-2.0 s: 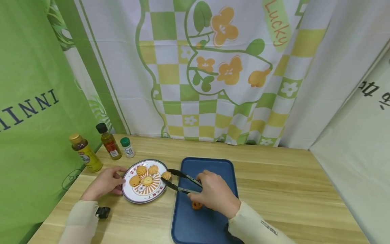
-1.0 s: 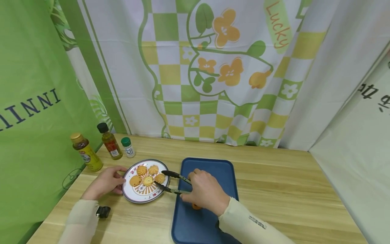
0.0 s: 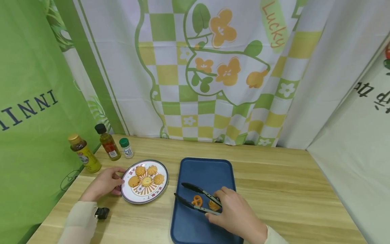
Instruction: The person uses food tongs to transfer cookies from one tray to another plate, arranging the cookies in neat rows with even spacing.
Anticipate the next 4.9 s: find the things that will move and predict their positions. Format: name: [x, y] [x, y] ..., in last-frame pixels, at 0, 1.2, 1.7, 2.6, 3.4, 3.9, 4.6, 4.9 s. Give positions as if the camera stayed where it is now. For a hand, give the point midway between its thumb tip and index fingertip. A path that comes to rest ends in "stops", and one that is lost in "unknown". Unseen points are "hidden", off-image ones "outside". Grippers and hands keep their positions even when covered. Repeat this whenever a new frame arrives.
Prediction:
black and steel food tongs: [202, 202] [222, 215] [220, 214] [194, 204] [164, 197] [163, 196] [163, 196] [165, 199]
pretzel-shaped brown cookie: [197, 202] [197, 202] [195, 203] [170, 196] [143, 192] stops
right hand: [211, 206] [230, 219] [228, 218] [201, 208] [175, 200] [172, 200] [173, 201] [175, 203]

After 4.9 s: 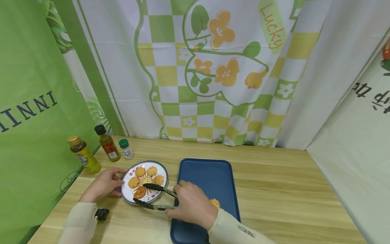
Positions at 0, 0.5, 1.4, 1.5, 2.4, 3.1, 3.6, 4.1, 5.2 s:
black and steel food tongs: [165, 199] [177, 204] [217, 208] [221, 208] [242, 220] [240, 218] [230, 209] [222, 203] [183, 197]
swirled golden cookie: [215, 203] [215, 203] [215, 203] [215, 203] [215, 203] [212, 202] [205, 196] [198, 190] [158, 190]
right hand: [174, 203] [185, 207] [223, 213] [228, 214] [252, 227] [247, 223] [238, 215] [229, 208] [191, 201]

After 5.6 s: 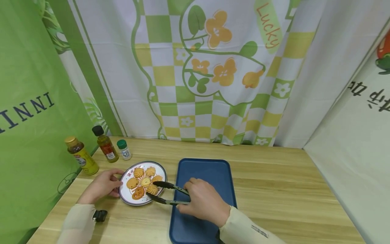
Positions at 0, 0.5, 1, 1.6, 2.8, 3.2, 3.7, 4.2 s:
black and steel food tongs: [175, 195] [174, 196] [177, 197] [193, 193] [249, 189] [267, 194] [271, 196] [273, 196]
right hand: [183, 198] [182, 198] [188, 202] [203, 202] [252, 197] [269, 201] [273, 203] [274, 203]

